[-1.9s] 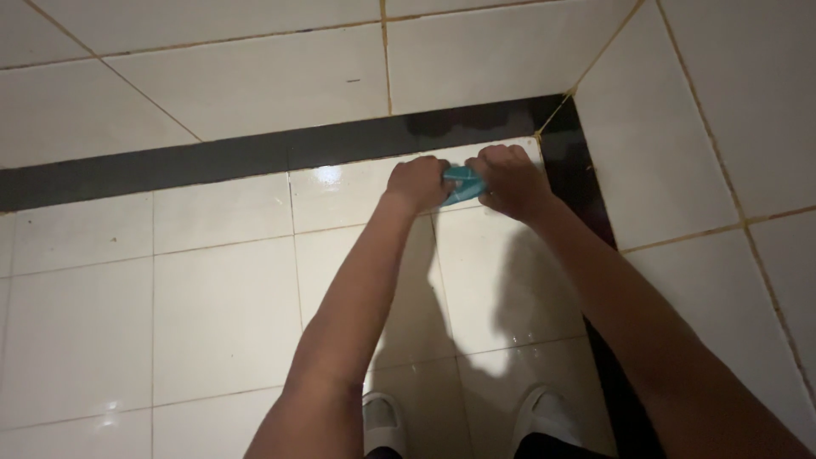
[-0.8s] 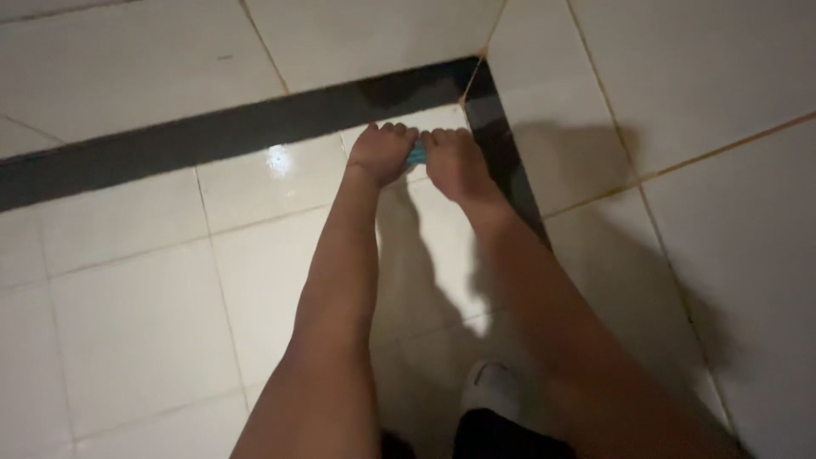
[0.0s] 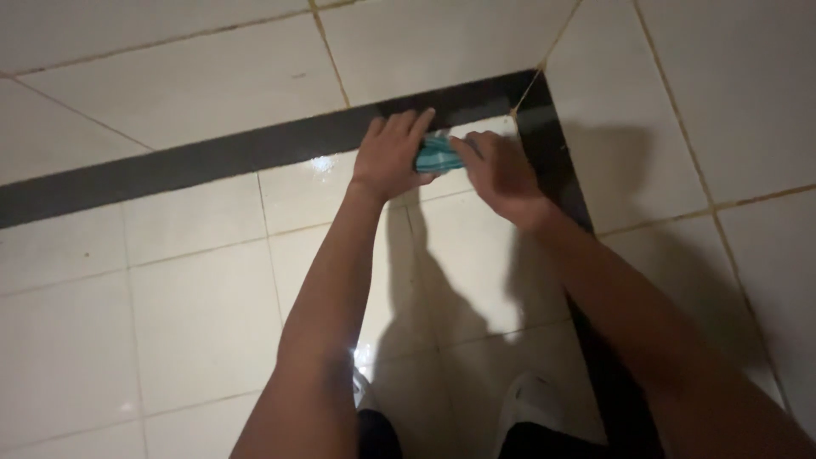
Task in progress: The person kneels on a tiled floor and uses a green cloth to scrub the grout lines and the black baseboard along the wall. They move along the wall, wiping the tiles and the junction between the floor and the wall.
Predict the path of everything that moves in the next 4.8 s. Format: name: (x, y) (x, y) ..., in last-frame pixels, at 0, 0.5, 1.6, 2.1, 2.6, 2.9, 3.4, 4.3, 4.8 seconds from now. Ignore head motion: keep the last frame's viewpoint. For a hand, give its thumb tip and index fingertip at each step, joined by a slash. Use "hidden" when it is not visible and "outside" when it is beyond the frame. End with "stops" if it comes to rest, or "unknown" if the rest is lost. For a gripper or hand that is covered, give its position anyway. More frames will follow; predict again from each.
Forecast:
green cloth: (440, 154) (502, 30) (399, 83) (404, 120) (419, 130) (408, 96) (443, 66) (449, 137) (458, 132)
left hand: (430, 174)/(430, 115) (423, 159)/(428, 123) (347, 171)/(344, 130) (355, 169)/(356, 135) (348, 165)/(343, 137) (363, 155)/(352, 131) (376, 160)/(371, 133) (440, 170)/(438, 117) (447, 142)/(438, 126)
right hand: (468, 154)/(460, 146) (541, 66)/(539, 15) (424, 97)/(397, 81) (428, 116)/(413, 115) (423, 130)/(426, 122) (424, 102)/(411, 90) (456, 79)/(443, 58) (477, 136)/(466, 123) (472, 139)/(462, 130)

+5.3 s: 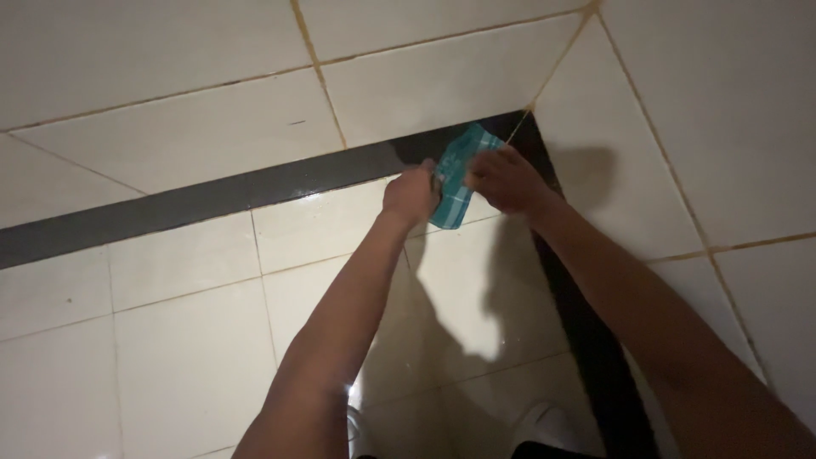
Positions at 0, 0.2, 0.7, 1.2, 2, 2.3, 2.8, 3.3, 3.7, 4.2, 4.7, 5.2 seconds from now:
green cloth: (460, 172) (461, 171) (456, 173) (463, 156) (462, 190) (470, 184) (498, 190) (462, 105) (484, 96) (464, 83) (387, 89) (416, 85)
left hand: (438, 183)/(434, 169) (448, 174)/(436, 159) (439, 178)/(428, 150) (445, 192)/(439, 153) (452, 213)/(458, 156) (452, 190)/(482, 155) (469, 197)/(499, 159) (489, 128)/(518, 93) (491, 123)/(519, 94) (470, 103)/(500, 69) (397, 110)/(419, 73) (413, 112)/(444, 74)
right hand: (475, 184)/(473, 181) (475, 184)/(471, 180) (473, 188)/(467, 180) (471, 186)/(461, 167) (486, 187)/(466, 173) (498, 198)/(488, 177) (516, 190)/(504, 163) (513, 213)/(498, 177) (494, 245)/(477, 227) (499, 234)/(482, 216) (480, 226)/(463, 201) (487, 230)/(470, 208)

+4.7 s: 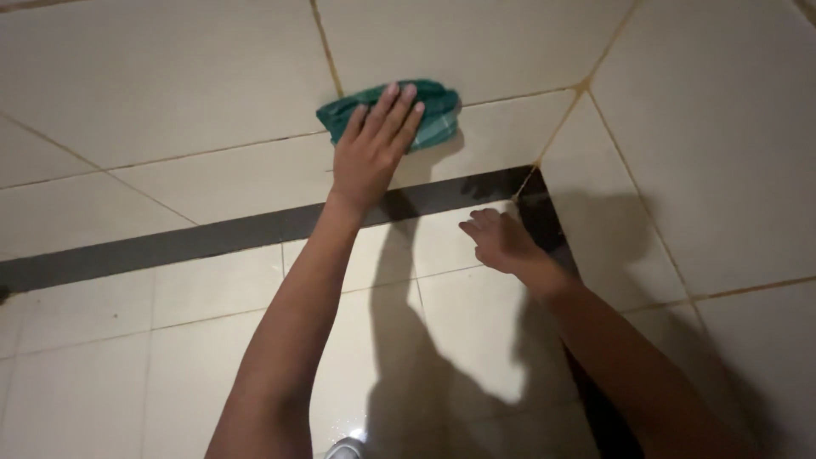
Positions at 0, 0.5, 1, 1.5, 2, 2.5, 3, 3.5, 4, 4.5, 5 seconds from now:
green cloth: (389, 117) (413, 114) (435, 126) (443, 139) (438, 129) (406, 130) (393, 161) (393, 156) (397, 139) (485, 82) (422, 157)
left hand: (398, 135)/(416, 104) (412, 137)/(437, 104) (445, 142)/(466, 115) (453, 158)/(472, 129) (444, 149)/(466, 120) (413, 152)/(432, 123) (399, 178)/(420, 153) (400, 174)/(419, 151) (405, 157)/(426, 128) (496, 98)/(515, 70) (428, 186)/(445, 170)
right hand: (481, 246)/(465, 222) (488, 250)/(472, 229) (494, 251)/(479, 227) (485, 255)/(472, 231) (484, 256)/(470, 230) (486, 248)/(472, 221) (483, 250)/(475, 228) (482, 253)/(470, 230) (491, 248)/(478, 231) (490, 260)/(476, 237) (492, 257)/(479, 230)

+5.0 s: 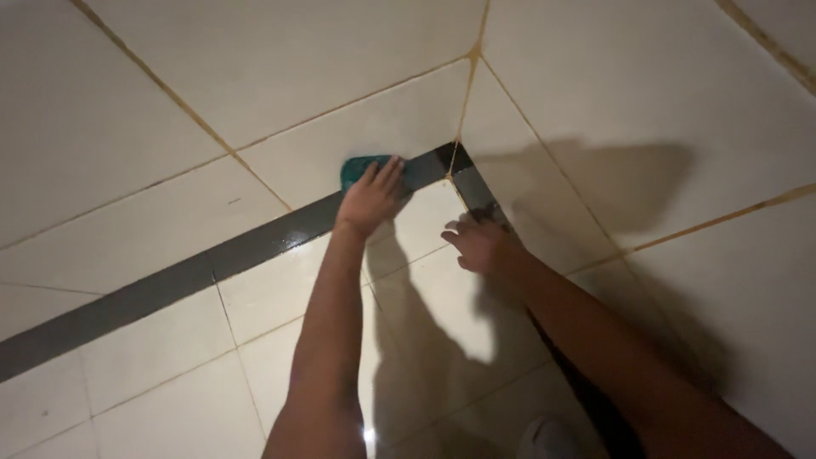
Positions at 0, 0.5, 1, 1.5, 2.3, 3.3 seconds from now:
green cloth: (371, 175) (322, 213) (335, 250) (348, 238) (373, 227) (385, 127)
left hand: (384, 202)/(397, 183) (336, 237)/(345, 218) (345, 271)/(353, 237) (364, 250)/(368, 216) (367, 251)/(366, 210) (354, 239)/(353, 193)
right hand: (463, 258)/(444, 234) (458, 254)/(439, 233) (408, 266)/(385, 230) (386, 262)/(371, 212) (397, 228)/(377, 207) (397, 138)/(370, 124)

